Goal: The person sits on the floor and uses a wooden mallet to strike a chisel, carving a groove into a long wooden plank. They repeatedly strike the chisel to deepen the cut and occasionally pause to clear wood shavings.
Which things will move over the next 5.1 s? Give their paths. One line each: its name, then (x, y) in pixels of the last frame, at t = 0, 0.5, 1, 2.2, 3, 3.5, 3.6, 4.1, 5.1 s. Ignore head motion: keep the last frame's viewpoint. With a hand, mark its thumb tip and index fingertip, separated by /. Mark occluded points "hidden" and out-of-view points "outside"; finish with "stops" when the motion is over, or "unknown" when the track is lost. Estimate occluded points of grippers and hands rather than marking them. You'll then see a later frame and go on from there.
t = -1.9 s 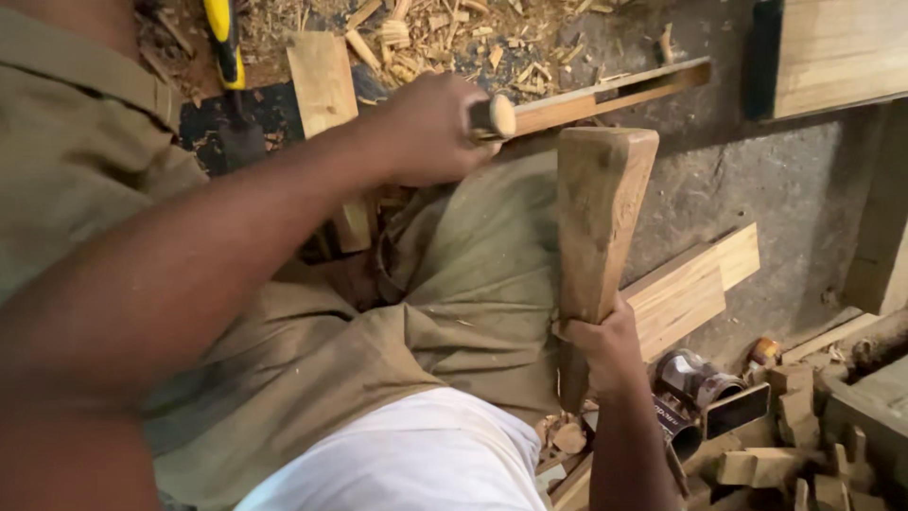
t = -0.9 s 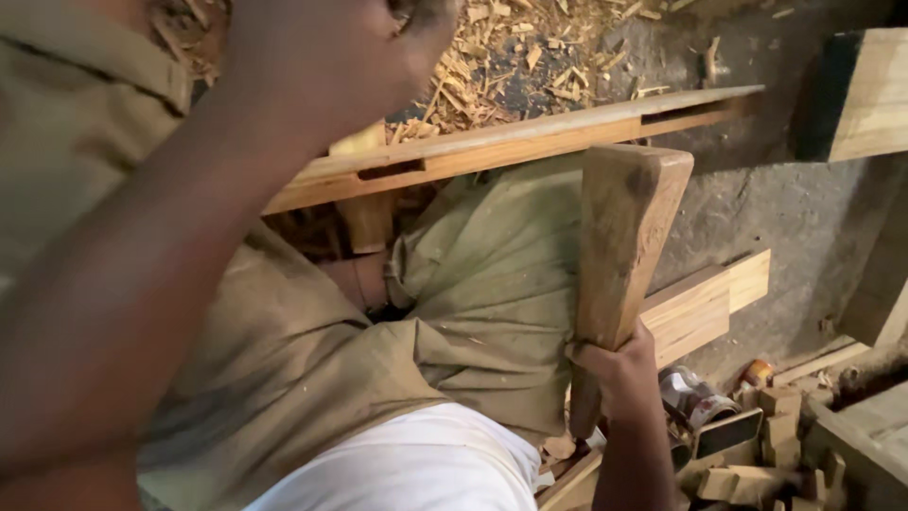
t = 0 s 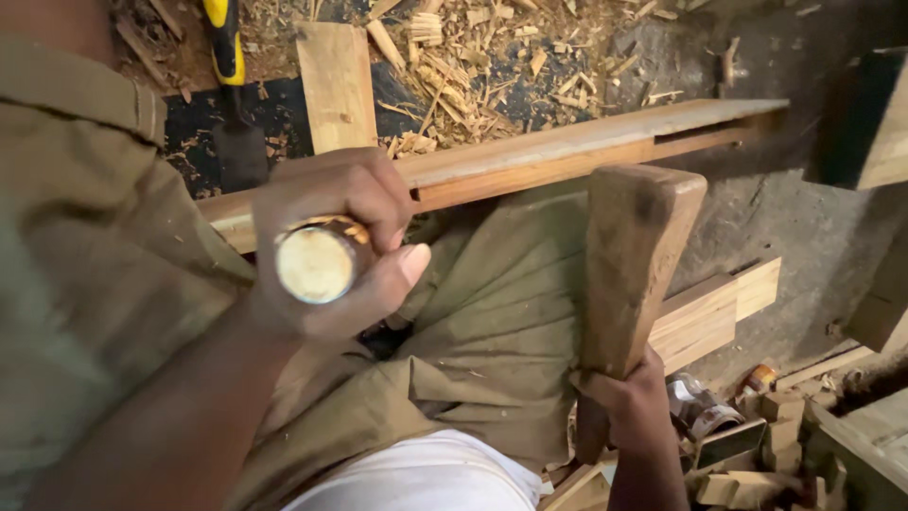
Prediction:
wooden mallet: (630, 284) outside outside (641, 268) outside (751, 377) (606, 342) (681, 319) (543, 300)
wooden-handled chisel: (326, 253) (404, 237) (413, 208) (306, 309) (375, 236) (387, 247) (396, 264) (398, 241) hidden
left hand: (417, 251)/(375, 248) (467, 255)/(446, 258) (461, 231)/(449, 235) (416, 295)/(369, 293) (455, 247)/(438, 244) (461, 261)/(449, 261) (460, 277)/(464, 263) (464, 255)/(442, 256) (471, 259)/(467, 247)
right hand: (583, 378)/(586, 350) (731, 481)/(750, 426) (695, 416)/(745, 371) (583, 364)/(586, 340) (753, 496)/(789, 415) (699, 407)/(895, 407) (689, 399)/(866, 395) (699, 437)/(818, 357) (670, 358)/(729, 313)

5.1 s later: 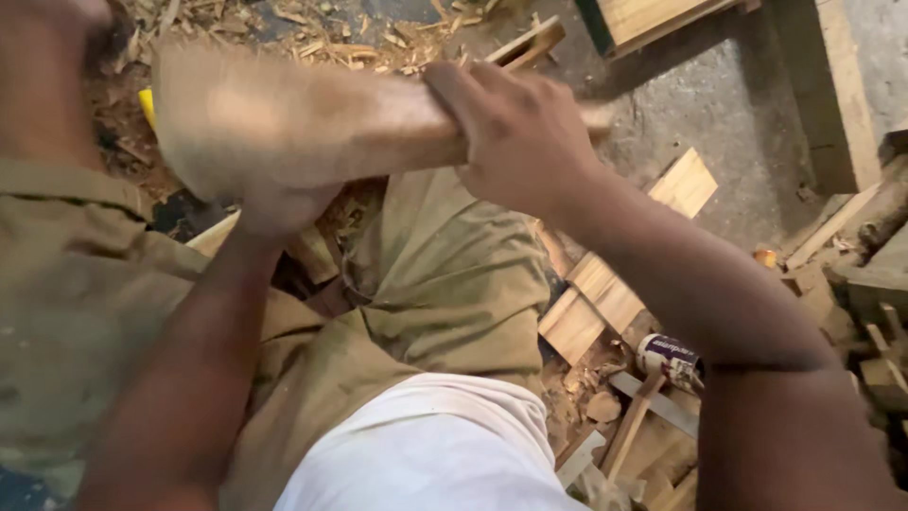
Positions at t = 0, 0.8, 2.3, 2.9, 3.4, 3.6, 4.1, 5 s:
wooden mallet: (348, 125) (516, 199) (528, 189) (284, 114) (495, 80) (327, 129) (391, 70) (312, 117)
wooden-handled chisel: hidden (318, 153) (229, 200) (253, 181) (269, 168) (270, 168) (270, 167) hidden
left hand: (341, 160)/(330, 150) (360, 162)/(339, 140) (291, 172)/(263, 176) (295, 173)/(281, 175) (324, 164)/(318, 155) (326, 168)/(318, 162) (324, 168)/(315, 164) (333, 174)/(327, 153)
right hand: (467, 137)/(443, 74) (518, 278)/(517, 248) (520, 272)/(521, 250) (471, 123)/(431, 28) (463, 126)/(435, 27) (476, 122)/(436, 36) (456, 141)/(452, 46) (444, 146)/(436, 78)

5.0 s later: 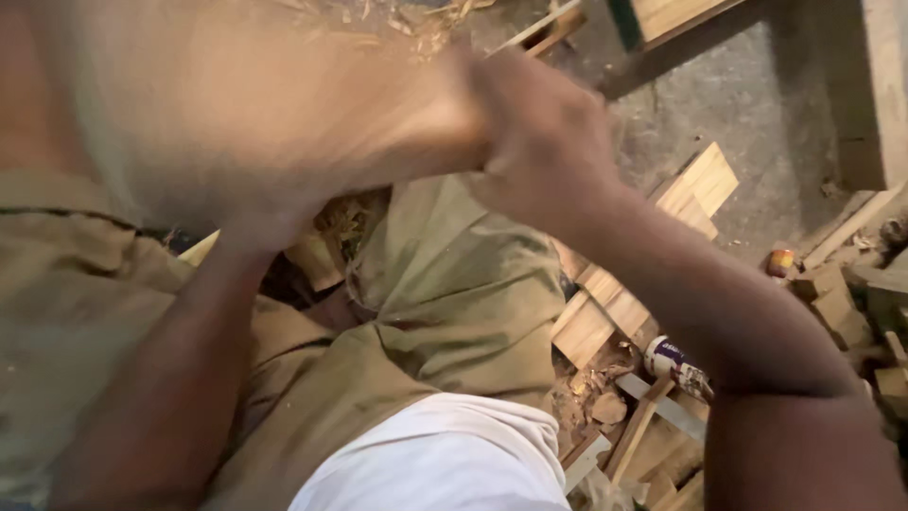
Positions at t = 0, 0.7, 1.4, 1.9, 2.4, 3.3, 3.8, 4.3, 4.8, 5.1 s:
wooden mallet: (312, 114) (564, 78) (523, 174) (536, 176) (534, 177) (301, 113) (547, 80) (344, 141) (343, 104) (661, 67)
wooden-handled chisel: hidden (285, 159) (366, 133) (188, 216) (251, 206) (269, 201) (271, 155) (280, 165) (290, 175) (294, 146)
left hand: (333, 167)/(327, 145) (334, 160)/(323, 160) (383, 155)/(362, 132) (251, 216)/(226, 203) (298, 207)/(279, 192) (318, 181)/(308, 179) (321, 166)/(313, 157) (325, 173)/(324, 149) (327, 169)/(327, 150) (331, 168)/(322, 156)
right hand: (451, 143)/(445, 73) (470, 157)/(484, 72) (522, 265)/(517, 229) (525, 256)/(526, 232) (530, 261)/(528, 235) (452, 144)/(438, 45) (448, 154)/(457, 65) (443, 128)/(423, 67) (460, 138)/(454, 33) (473, 139)/(489, 42)

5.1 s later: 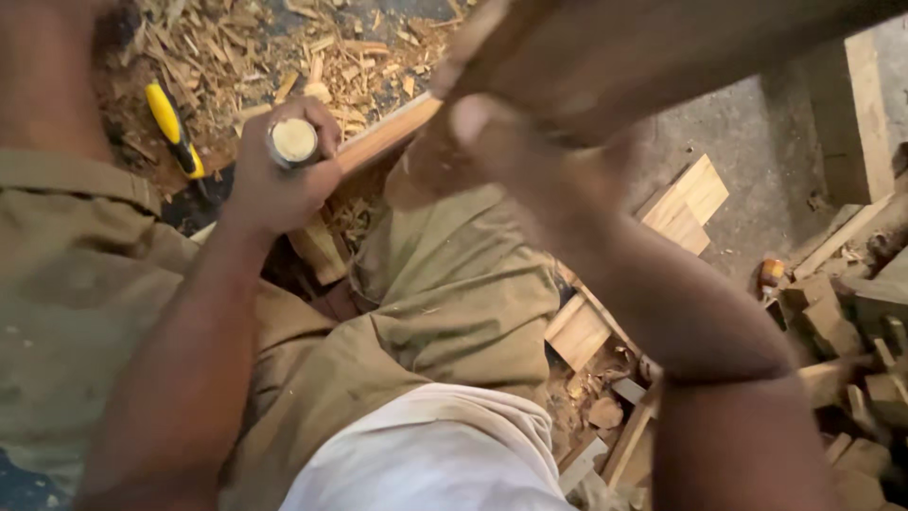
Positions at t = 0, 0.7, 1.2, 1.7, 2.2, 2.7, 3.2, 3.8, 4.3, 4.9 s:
wooden mallet: (624, 64) (349, 86) (438, 140) (540, 208) (545, 180) (534, 185) (351, 94) (399, 136) (530, 186) (534, 178)
wooden-handled chisel: (294, 142) (272, 147) (229, 201) (286, 140) (194, 200) (256, 161) (284, 178) (352, 148) (402, 126) (154, 181)
left hand: (328, 163)/(320, 152) (319, 168)/(310, 134) (274, 208)/(254, 209) (323, 160)/(317, 134) (255, 181)/(225, 166) (313, 175)/(297, 157) (328, 174)/(326, 153) (321, 196)/(319, 172) (390, 147)/(389, 106) (242, 162)/(194, 122)
right hand: (459, 129)/(473, 42) (450, 143)/(444, 56) (501, 212)/(504, 144) (532, 279)/(537, 249) (533, 252)/(535, 233) (529, 260)/(532, 230) (491, 132)/(478, 30) (503, 166)/(498, 93) (532, 270)/(535, 228) (534, 254)/(535, 229)

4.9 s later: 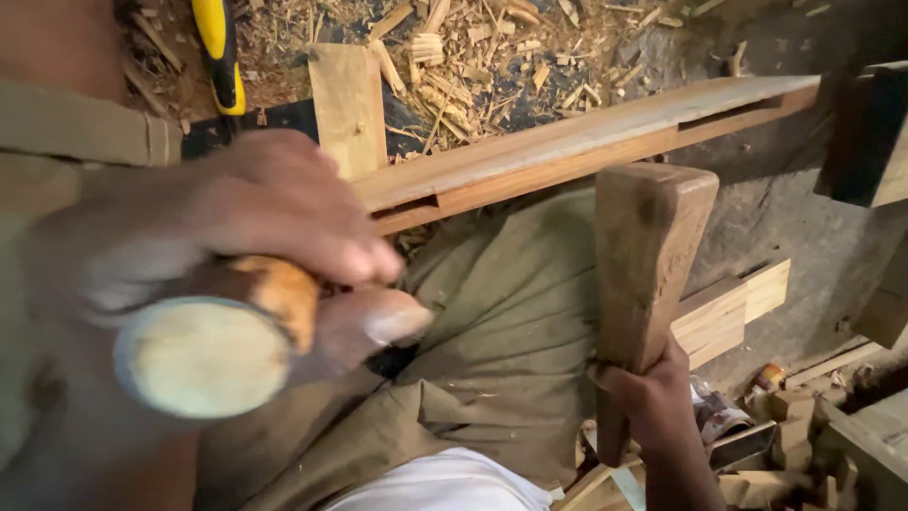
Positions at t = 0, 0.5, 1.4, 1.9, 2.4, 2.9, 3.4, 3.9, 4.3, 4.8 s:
wooden mallet: (641, 284) (635, 296) (638, 288) (632, 300) (640, 299) (639, 300) (641, 293) (637, 296) (713, 305) (639, 339)
wooden-handled chisel: (234, 334) (306, 310) (579, 184) (570, 206) (612, 266) (477, 294) (550, 206) (543, 218) (549, 210) (676, 224)
left hand: (377, 292)/(342, 244) (353, 337)/(345, 319) (519, 210)/(534, 188) (524, 217)/(528, 198) (506, 264)/(509, 258) (481, 289)/(509, 261) (512, 219)/(538, 189) (503, 237)/(534, 217) (508, 222)/(523, 205) (571, 229)/(571, 206)
right hand: (600, 369)/(611, 336) (597, 377)/(607, 338) (594, 380)/(609, 334) (596, 383)/(610, 337) (595, 381)/(610, 335) (597, 380)/(610, 333) (603, 374)/(612, 333) (602, 377)/(611, 334) (620, 389)/(649, 347) (585, 416)/(611, 368)

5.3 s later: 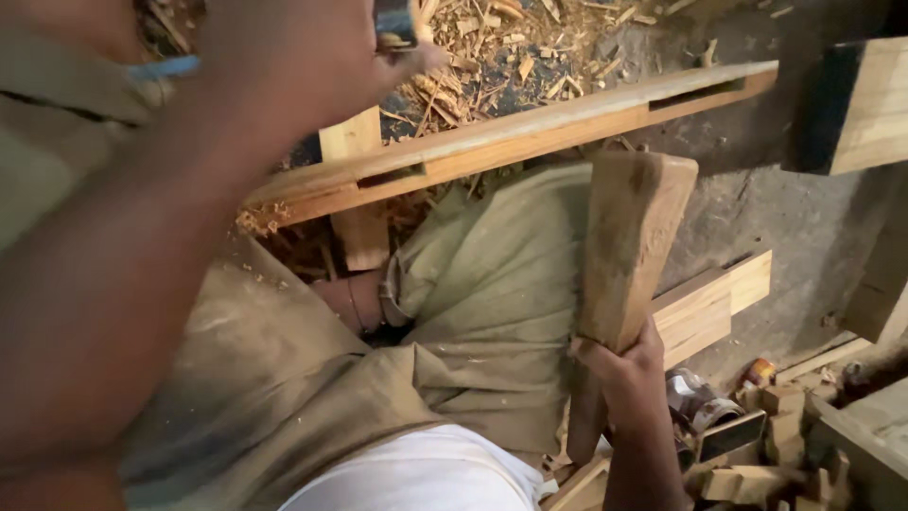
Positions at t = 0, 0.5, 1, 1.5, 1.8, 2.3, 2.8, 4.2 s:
wooden mallet: (624, 277) (641, 270) (644, 267) (636, 266) (643, 277) (670, 241) (666, 237) (731, 317)
wooden-handled chisel: (394, 26) (398, 7) outside outside outside outside outside hidden
yellow and black chisel: (233, 53) (233, 53) (233, 53) (268, 34) (209, 199) (194, 277) (312, 265) hidden
left hand: (419, 93)/(375, 27) (411, 150)/(384, 78) (458, 97)/(442, 35) (464, 93)/(471, 45) (367, 164)/(419, 136) (252, 240)/(308, 211) (456, 204)/(410, 194) (485, 203)/(476, 185)
right hand: (580, 344)/(600, 307) (595, 330)/(607, 294) (598, 330)/(611, 293) (595, 332)/(602, 295) (604, 339)/(605, 301) (640, 294)/(622, 287) (581, 281)/(565, 273) (107, 243)/(337, 216)

